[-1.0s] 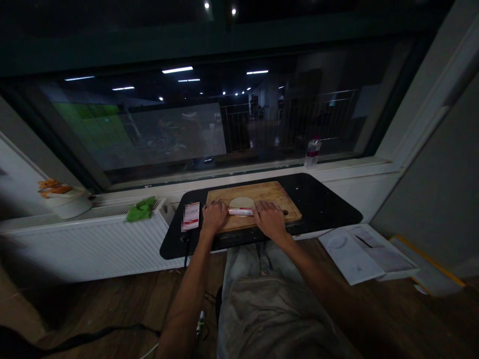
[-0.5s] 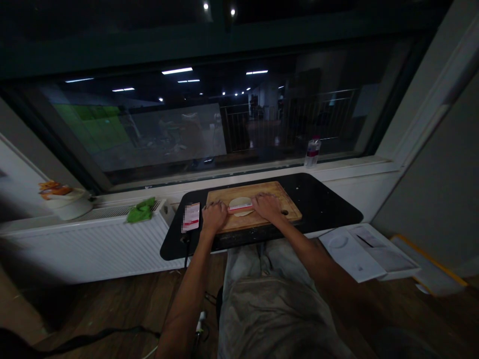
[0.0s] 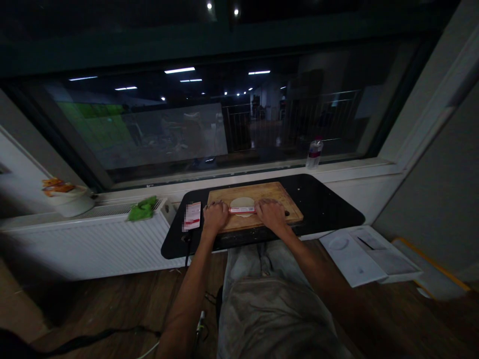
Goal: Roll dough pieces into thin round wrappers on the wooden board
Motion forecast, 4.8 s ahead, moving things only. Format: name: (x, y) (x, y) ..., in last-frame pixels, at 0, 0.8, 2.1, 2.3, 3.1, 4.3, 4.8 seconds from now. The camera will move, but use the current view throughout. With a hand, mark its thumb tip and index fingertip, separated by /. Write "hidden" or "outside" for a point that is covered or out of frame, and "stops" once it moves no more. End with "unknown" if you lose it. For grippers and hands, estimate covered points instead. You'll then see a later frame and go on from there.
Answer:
right hand: (256, 200)/(259, 204) (258, 213)/(257, 209) (257, 203)/(259, 206) (259, 209)/(259, 211) (256, 196)/(257, 199) (259, 201)/(260, 204) (257, 196)/(258, 199)

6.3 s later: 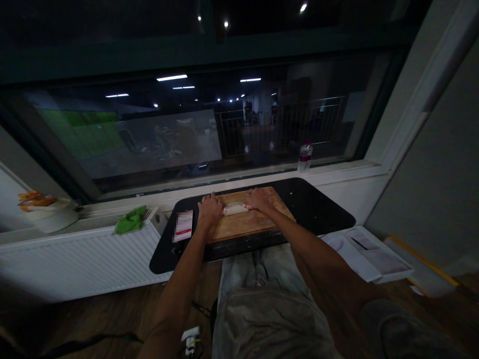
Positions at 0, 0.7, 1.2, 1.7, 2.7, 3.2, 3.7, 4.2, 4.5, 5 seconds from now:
thin rolling pin with red and white label: (235, 209) (235, 207) (234, 206) (233, 205) (234, 205) (233, 207) (235, 211) (237, 216) (238, 220) (239, 223)
left hand: (223, 207)/(220, 201) (217, 193)/(214, 190) (217, 190)/(215, 189) (218, 190)/(216, 189) (219, 191)/(216, 191) (220, 196)/(216, 196) unknown

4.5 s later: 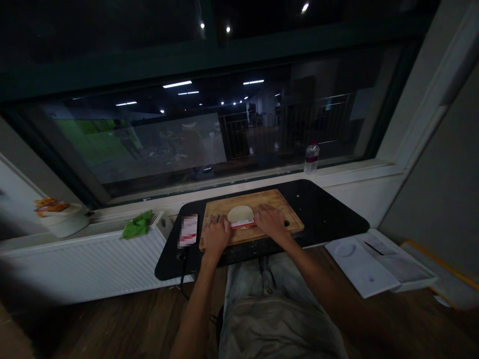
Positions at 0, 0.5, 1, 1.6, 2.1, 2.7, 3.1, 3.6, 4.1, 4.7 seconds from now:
thin rolling pin with red and white label: (243, 224) (244, 227) (243, 220) (240, 214) (239, 211) stops
left hand: (225, 221)/(225, 216) (226, 227)/(226, 221) (227, 215)/(226, 214) (222, 207)/(221, 208) (220, 205)/(211, 202) (217, 207)/(211, 203) (219, 208)/(215, 206) (218, 209)/(219, 210) (221, 213)/(223, 212) (218, 210)/(219, 210)
right hand: (257, 210)/(257, 211) (259, 216)/(261, 218) (254, 206)/(255, 205) (254, 198)/(254, 200) (252, 198)/(252, 201) (247, 204)/(248, 205) (246, 205)/(242, 203) (248, 201)/(248, 206) (250, 200)/(250, 205) (252, 198)/(252, 201)

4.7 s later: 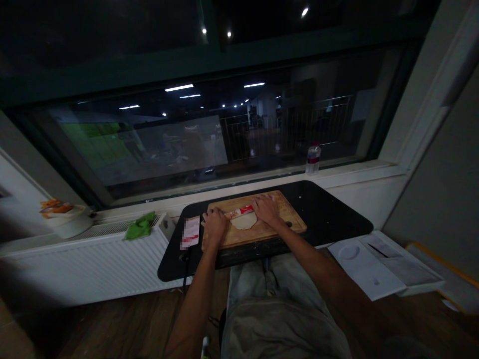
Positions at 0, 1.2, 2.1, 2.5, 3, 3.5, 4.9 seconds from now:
right hand: (254, 200)/(254, 203) (253, 200)/(252, 193) (256, 196)/(256, 186) (256, 197)/(255, 187) (254, 200)/(252, 200) (254, 201)/(252, 205) (254, 202)/(252, 205)

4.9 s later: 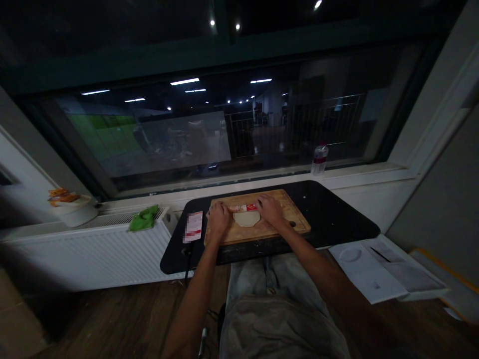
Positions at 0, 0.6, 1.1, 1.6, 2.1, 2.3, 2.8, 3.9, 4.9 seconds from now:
right hand: (257, 200)/(255, 203) (262, 202)/(264, 207) (263, 215)/(264, 213) (262, 206)/(264, 208) (258, 200)/(258, 198) (258, 200)/(259, 201) (263, 208)/(265, 212) (260, 218)/(260, 211) (261, 204)/(261, 204)

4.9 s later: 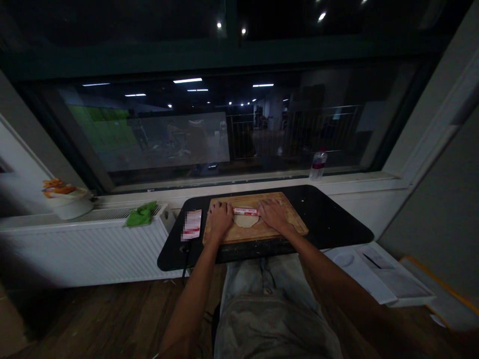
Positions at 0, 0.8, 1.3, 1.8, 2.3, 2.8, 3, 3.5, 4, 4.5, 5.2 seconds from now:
left hand: (229, 205)/(228, 207) (243, 214)/(239, 211) stops
right hand: (259, 205)/(259, 205) (248, 227)/(245, 227) (250, 223)/(246, 222) (249, 224)/(245, 225) (249, 225)/(244, 225) (248, 223)/(244, 224) (247, 225)/(243, 226) (246, 224)/(242, 224) (246, 226)/(243, 226) (250, 226)/(244, 226) (250, 227)/(247, 228)

